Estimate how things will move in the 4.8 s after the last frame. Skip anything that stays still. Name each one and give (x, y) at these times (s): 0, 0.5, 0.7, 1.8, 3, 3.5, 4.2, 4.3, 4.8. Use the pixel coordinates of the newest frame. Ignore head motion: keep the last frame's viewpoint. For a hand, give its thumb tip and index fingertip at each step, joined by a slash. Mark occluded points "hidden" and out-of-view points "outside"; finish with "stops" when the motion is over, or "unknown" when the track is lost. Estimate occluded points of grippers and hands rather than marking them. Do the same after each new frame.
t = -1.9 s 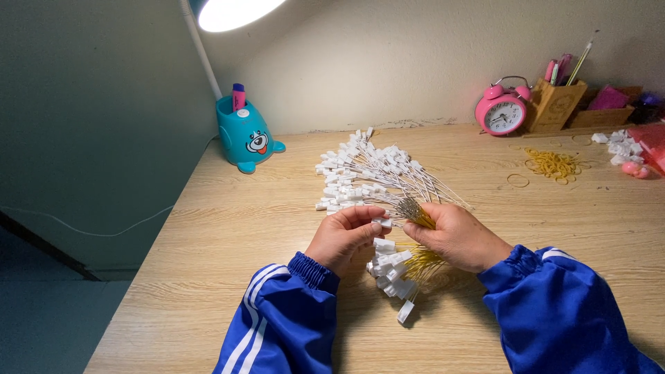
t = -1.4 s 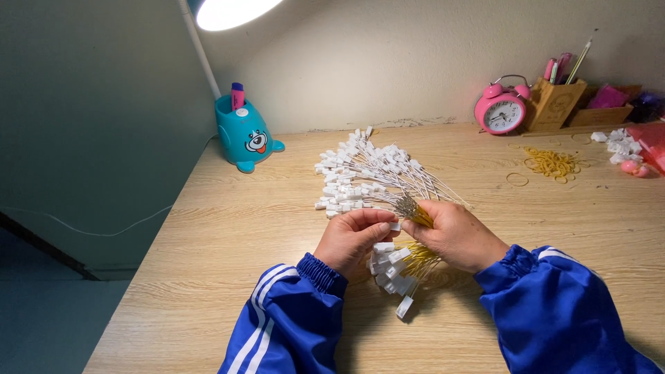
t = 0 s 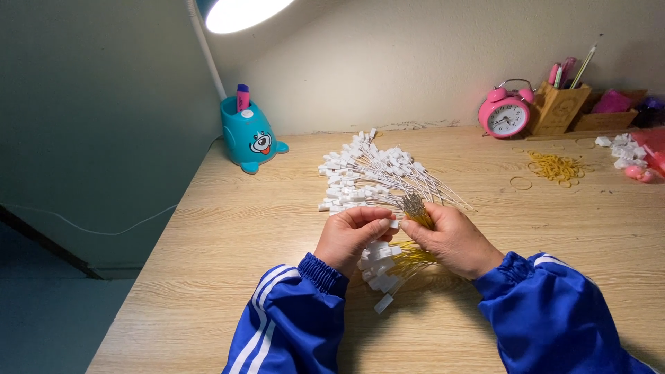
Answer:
white wire with plastic connector: hidden hidden hidden hidden hidden (358, 219) (386, 216) stops
left hand: (391, 223)/(390, 211) (390, 223)/(389, 210) (392, 223)/(391, 211) (392, 217)/(391, 215) (365, 223)/(365, 214) (370, 221)/(368, 213) (384, 220)/(379, 213) stops
right hand: (399, 221)/(402, 228) (403, 222)/(401, 225) (406, 225)/(404, 226) (399, 226)/(398, 229) (407, 248)/(403, 241) (407, 243)/(404, 236) (408, 223)/(411, 228) stops

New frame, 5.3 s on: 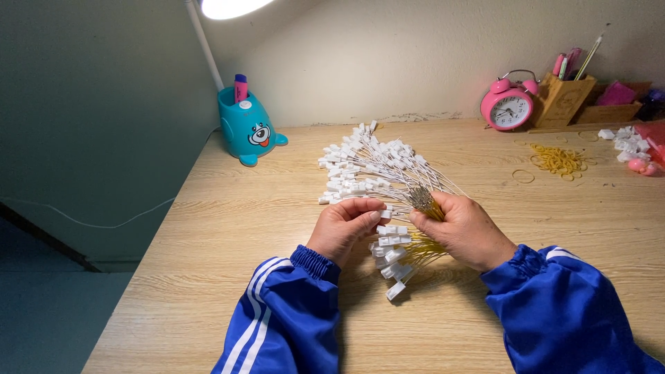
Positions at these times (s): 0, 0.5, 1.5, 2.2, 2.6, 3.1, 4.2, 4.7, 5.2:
bundle of yellow wires with white connectors: (425, 242) (423, 246) (421, 248) (419, 251) (420, 252) (420, 254) (429, 264) (424, 253) (426, 251)
white wire with plastic connector: (386, 214) (392, 219) (397, 222) (391, 234) (399, 226) hidden hidden hidden hidden
white wire with plastic connector: hidden hidden hidden hidden hidden hidden (363, 215) (381, 216) (381, 215)
left hand: (381, 215)/(381, 203) (388, 219)/(388, 206) (396, 222)/(394, 208) (396, 224)/(396, 211) (402, 215)/(401, 214) (374, 202)/(375, 199) (364, 210)/(363, 203) (376, 220)/(377, 205) (376, 218)/(378, 203)
right hand: (410, 215)/(413, 221) (407, 218)/(408, 222) (408, 220)/(407, 222) (405, 230)/(399, 223) (399, 231)/(394, 224) (401, 228)/(402, 227) (408, 241)/(414, 247) (397, 217)/(403, 226) (408, 219)/(409, 226)

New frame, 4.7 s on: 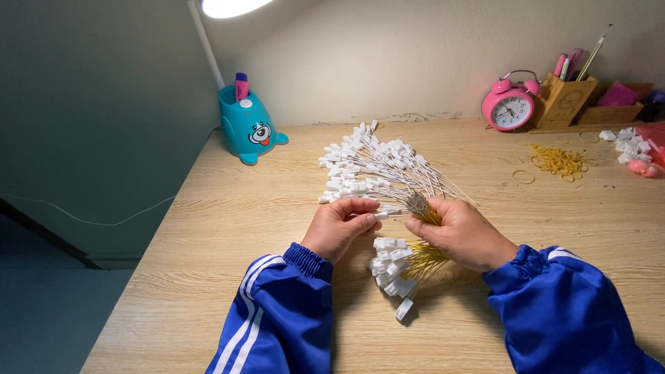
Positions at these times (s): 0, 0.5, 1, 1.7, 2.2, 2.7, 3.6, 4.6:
white wire with plastic connector: (381, 215) (381, 215) (385, 219) (383, 219) (387, 223) (391, 225) (397, 225) (396, 222)
left hand: (376, 219)/(377, 205) (375, 218)/(378, 203) (378, 222)/(382, 208) (376, 220)/(380, 206) (380, 224)/(384, 210) (386, 225)/(388, 210) (395, 226)/(395, 208) (395, 223)/(393, 202)
right hand: (397, 217)/(403, 226) (407, 219)/(409, 226) (409, 222)/(409, 227) (410, 219)/(415, 230) (408, 219)/(416, 232) (408, 228)/(418, 239) (401, 218)/(412, 231) (407, 222)/(405, 225)

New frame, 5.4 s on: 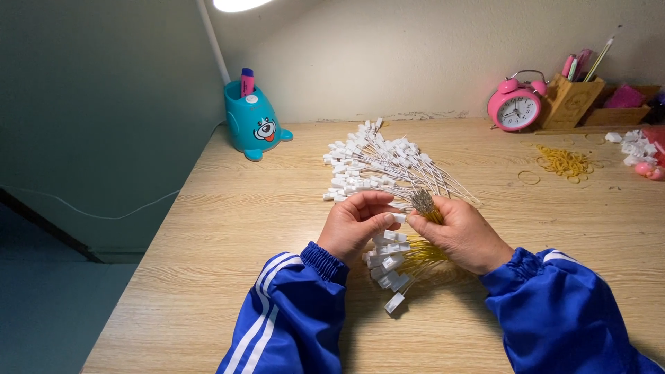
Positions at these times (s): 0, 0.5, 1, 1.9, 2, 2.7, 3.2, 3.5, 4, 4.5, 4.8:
white wire with plastic connector: (399, 217) (394, 234) (407, 221) (403, 221) (404, 222) hidden hidden hidden hidden hidden hidden
white wire with plastic connector: hidden hidden hidden hidden hidden hidden (384, 212) (389, 217) (392, 219) (396, 224) (397, 223)
left hand: (395, 218)/(392, 196) (389, 230)/(394, 214) (410, 219)/(406, 211) (402, 212)/(400, 213) (403, 213)/(401, 213) (376, 221)/(379, 215) (378, 212)/(383, 207) (381, 216)/(389, 210) (384, 218)/(390, 210) (389, 222)/(397, 215) (392, 219)/(399, 212)
right hand: (409, 218)/(409, 219) (408, 224)/(403, 218) (407, 237)/(406, 229) (412, 227)/(409, 218) (405, 226)/(404, 220) (405, 232)/(407, 232) (410, 224)/(407, 222) (417, 221)/(415, 221) (413, 222)/(424, 226) (415, 228)/(417, 228) (414, 226)/(416, 226)

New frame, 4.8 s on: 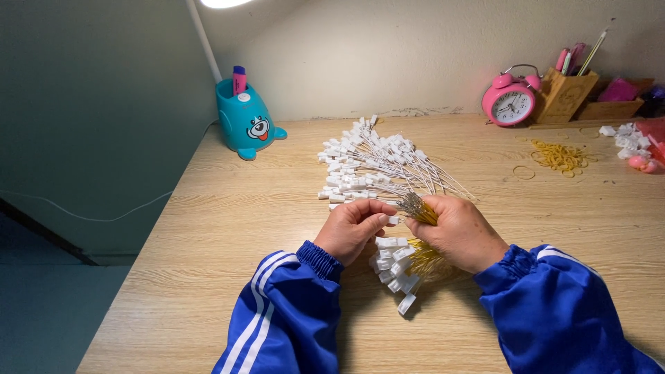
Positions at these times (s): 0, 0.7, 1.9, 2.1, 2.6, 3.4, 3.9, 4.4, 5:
left hand: (388, 217)/(394, 210) (389, 218)/(394, 209) (390, 220)/(393, 211) (390, 221)/(393, 213) (402, 210)/(401, 200) (396, 209)/(396, 211) (393, 209)/(392, 211) (353, 210)/(356, 199) (356, 214)/(352, 208)
right hand: (410, 223)/(411, 223) (409, 222)/(407, 224) (401, 222)/(399, 225) (404, 225)/(404, 226) (395, 224)/(390, 220) (407, 215)/(410, 215) (400, 218)/(402, 216) (406, 225)/(407, 226) (407, 227)/(405, 230)

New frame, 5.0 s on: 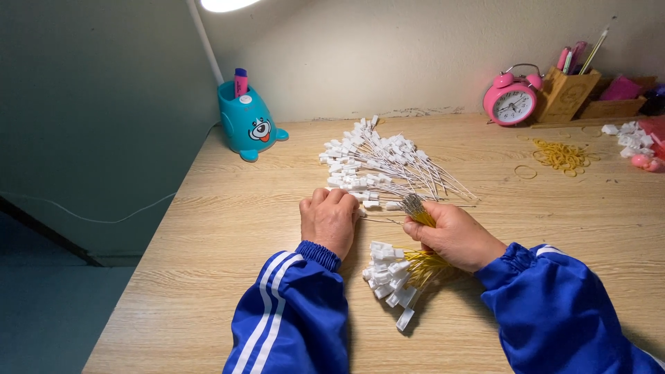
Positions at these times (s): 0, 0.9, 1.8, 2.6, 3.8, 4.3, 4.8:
white wire with plastic connector: (362, 214) (380, 209) (388, 215) (392, 217) (397, 219) stops
left hand: (358, 215)/(354, 208) (376, 210)/(385, 202) (382, 216)/(391, 207) (387, 215)/(393, 206) (393, 218)/(396, 207) (394, 223)/(397, 212) (390, 223)/(393, 211)
right hand: (408, 227)/(406, 230) (410, 215)/(421, 220) (411, 214)/(428, 220) (408, 220)/(424, 225) (412, 220)/(415, 222) (411, 218)/(414, 223) (408, 219)/(406, 222)

